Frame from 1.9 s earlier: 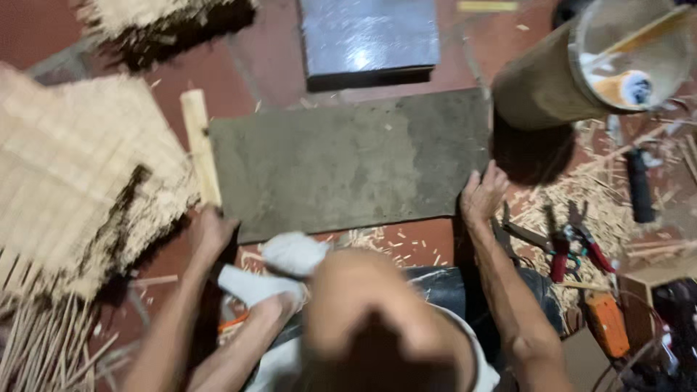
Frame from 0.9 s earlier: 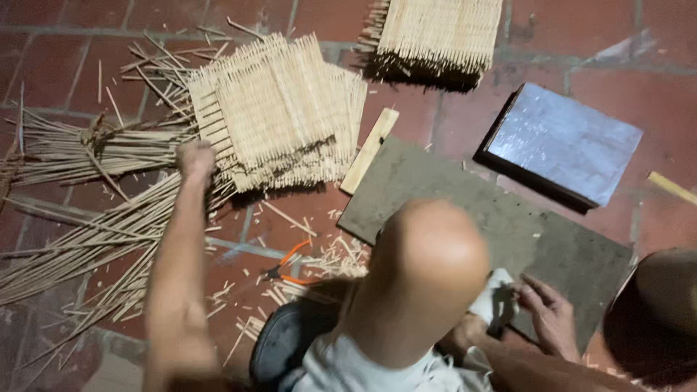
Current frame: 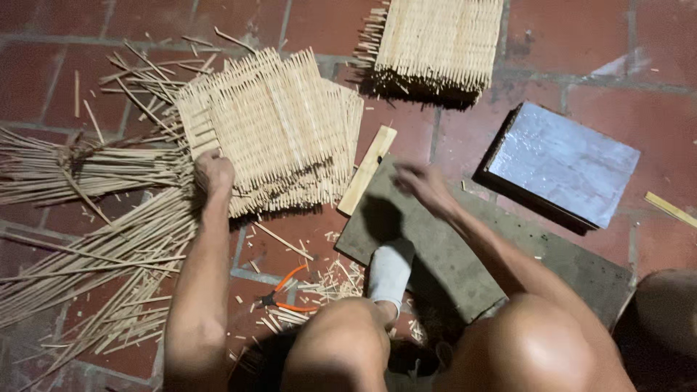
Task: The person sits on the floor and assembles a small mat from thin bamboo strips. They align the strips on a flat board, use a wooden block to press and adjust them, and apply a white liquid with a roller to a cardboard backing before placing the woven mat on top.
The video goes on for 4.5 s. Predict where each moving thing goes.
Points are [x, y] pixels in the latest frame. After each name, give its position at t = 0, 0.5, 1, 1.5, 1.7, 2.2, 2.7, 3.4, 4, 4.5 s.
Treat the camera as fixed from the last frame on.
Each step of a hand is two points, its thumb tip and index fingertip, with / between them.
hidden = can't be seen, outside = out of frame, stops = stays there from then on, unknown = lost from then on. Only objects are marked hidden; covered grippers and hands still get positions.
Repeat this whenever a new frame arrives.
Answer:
woven bamboo mat: [267, 122] [274, 108] [487, 229] [471, 263] [467, 268] [473, 273] stops
left hand: [220, 156]/[217, 143] [217, 141]/[207, 131] [408, 223]/[408, 212] [406, 266]/[407, 254] [400, 272]/[402, 259] [419, 311]/[439, 289] [373, 315]/[396, 301] [364, 308]/[378, 299] [365, 309]/[378, 302] [371, 304]/[388, 281]
right hand: [394, 165]/[389, 160] [328, 113]/[327, 102] [518, 299]/[520, 287] [515, 297]/[529, 285] [513, 300]/[522, 292] [517, 319]/[523, 313] outside outside outside outside

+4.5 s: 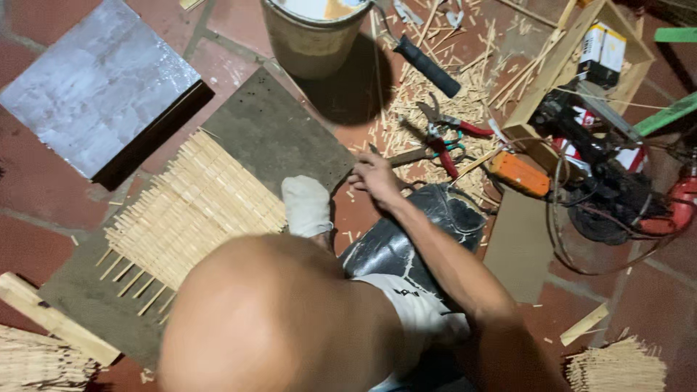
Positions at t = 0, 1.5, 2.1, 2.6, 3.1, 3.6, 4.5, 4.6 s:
grey-green rectangular board: [204, 218] [204, 218] [204, 218] [204, 218] [196, 205] [149, 199] [172, 221] [184, 227]
woven bamboo mat: [194, 216] [194, 216] [194, 216] [194, 216] [194, 216] [145, 179] [171, 206] [184, 215]
thin bamboo stick: [477, 163] [533, 161] hidden hidden hidden hidden hidden [394, 148]
left hand: [223, 311]/[202, 289] [234, 306]/[219, 281] [249, 281]/[230, 255] [249, 262]/[237, 239] [242, 265]/[231, 237] [122, 255]/[126, 210] [183, 279]/[190, 250] [218, 284]/[215, 256]
right hand: [356, 165]/[355, 154] [539, 150]/[533, 158] [470, 208]/[479, 193] [361, 145]/[370, 125] [316, 101]/[336, 105] [346, 111]/[346, 119] [445, 192]/[441, 186] [441, 193]/[436, 186]

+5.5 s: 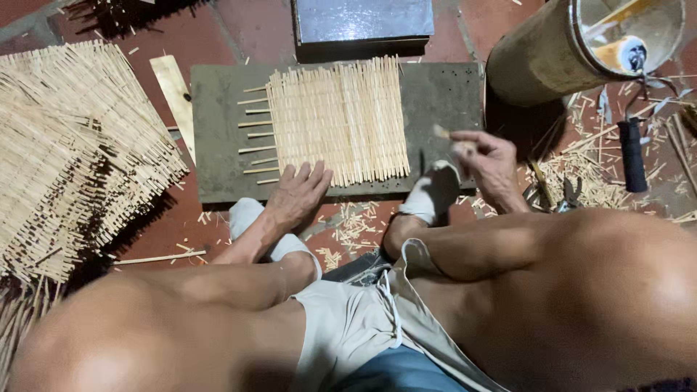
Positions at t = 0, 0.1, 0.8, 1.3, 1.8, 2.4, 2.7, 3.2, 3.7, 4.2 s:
flat wooden slat: [176, 107] [176, 107] [176, 107] [174, 118] [119, 64] [345, 154] [343, 153] [343, 160] [340, 145] [340, 145]
thin bamboo stick: [449, 137] [444, 139] [418, 149] [416, 137] [420, 129] [420, 149] [414, 145] [415, 151] [416, 120] [417, 84]
left hand: [317, 192]/[330, 171] [317, 196]/[326, 173] [256, 163]/[241, 140] [185, 93]/[148, 94] [37, 57]/outside [289, 180]/[275, 160] [276, 168]/[269, 158] [282, 173]/[277, 165] [293, 194]/[288, 183] [382, 190]/[378, 156]
right hand: [457, 150]/[455, 139] [461, 129]/[463, 136] [407, 155]/[418, 157] [404, 138]/[418, 145] [403, 132]/[413, 143] [405, 158]/[410, 162] [403, 149]/[403, 148] [404, 157]/[407, 162] [417, 163]/[418, 167] [420, 59]/[424, 79]

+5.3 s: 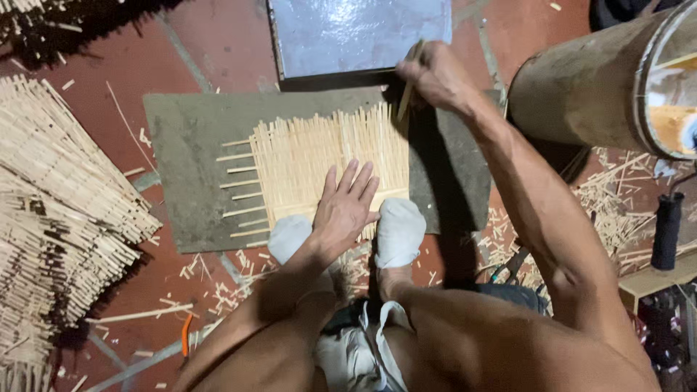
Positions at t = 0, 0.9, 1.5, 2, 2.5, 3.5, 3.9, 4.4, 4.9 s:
thin bamboo stick: [411, 79] [378, 70] [358, 85] [340, 68] [369, 69] [350, 83] [335, 83] [329, 86] [317, 97]
left hand: [379, 216]/[374, 173] [373, 215]/[373, 178] [371, 215]/[365, 180] [370, 215]/[350, 170] [373, 213]/[348, 165] [367, 192]/[349, 151] [293, 153]/[289, 124] [352, 198]/[343, 165] [355, 199]/[344, 167]
right hand: [400, 65]/[407, 73] [368, 57]/[374, 69] [344, 67]/[356, 75] [329, 53]/[338, 63] [351, 38]/[358, 57] [344, 60]/[348, 67] [324, 62]/[330, 69] [314, 70]/[325, 75] [305, 72]/[312, 79]

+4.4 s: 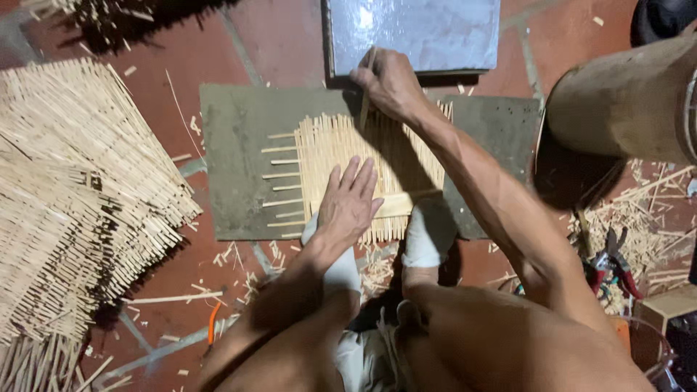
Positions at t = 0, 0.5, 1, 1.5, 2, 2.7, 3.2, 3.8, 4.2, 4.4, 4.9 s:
thin bamboo stick: [368, 89] [356, 100] [354, 91] [357, 72] [343, 77] [348, 68] [347, 89] [337, 85] [331, 84] [321, 89] [455, 64]
left hand: [382, 200]/[375, 168] [385, 201]/[375, 169] [384, 200]/[374, 167] [385, 197]/[365, 161] [386, 196]/[367, 161] [380, 194]/[366, 163] [298, 140]/[292, 131] [301, 142]/[296, 130] [302, 144]/[299, 132] [301, 143]/[298, 133] [295, 145]/[284, 127]
right hand: [356, 73]/[365, 79] [347, 74]/[352, 82] [345, 72]/[349, 78] [349, 55]/[352, 64] [337, 56]/[343, 65] [344, 46]/[348, 53] [341, 74]/[343, 72] [335, 73]/[333, 76] [328, 68]/[323, 66] [320, 74]/[312, 74] [456, 39]/[459, 34]

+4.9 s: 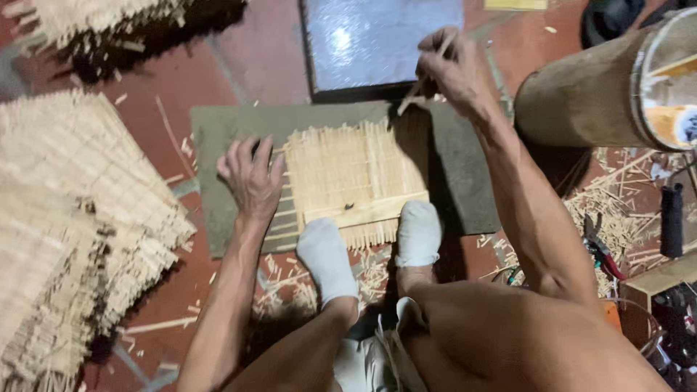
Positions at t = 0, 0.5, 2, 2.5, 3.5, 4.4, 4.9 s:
woven bamboo mat: [359, 183] [359, 183] [359, 183] [359, 183] [342, 151] [332, 181] [363, 165]
flat wooden slat: [368, 211] [368, 211] [368, 211] [363, 213] [557, 193] [427, 185] [431, 158]
thin bamboo stick: [425, 74] [425, 88] [432, 95] [425, 195] hidden hidden [511, 170]
left hand: [283, 160]/[272, 143] [384, 206]/[383, 176] [401, 201]/[398, 169] [340, 130]/[336, 116] [234, 149]/[232, 145] [270, 206]/[253, 186] [306, 217]/[298, 200]
right hand: [424, 53]/[425, 47] [421, 73]/[423, 67] [426, 84]/[423, 79] [376, 215]/[380, 198] [513, 219]/[539, 199] [428, 199]/[436, 183] [448, 177]/[456, 153]

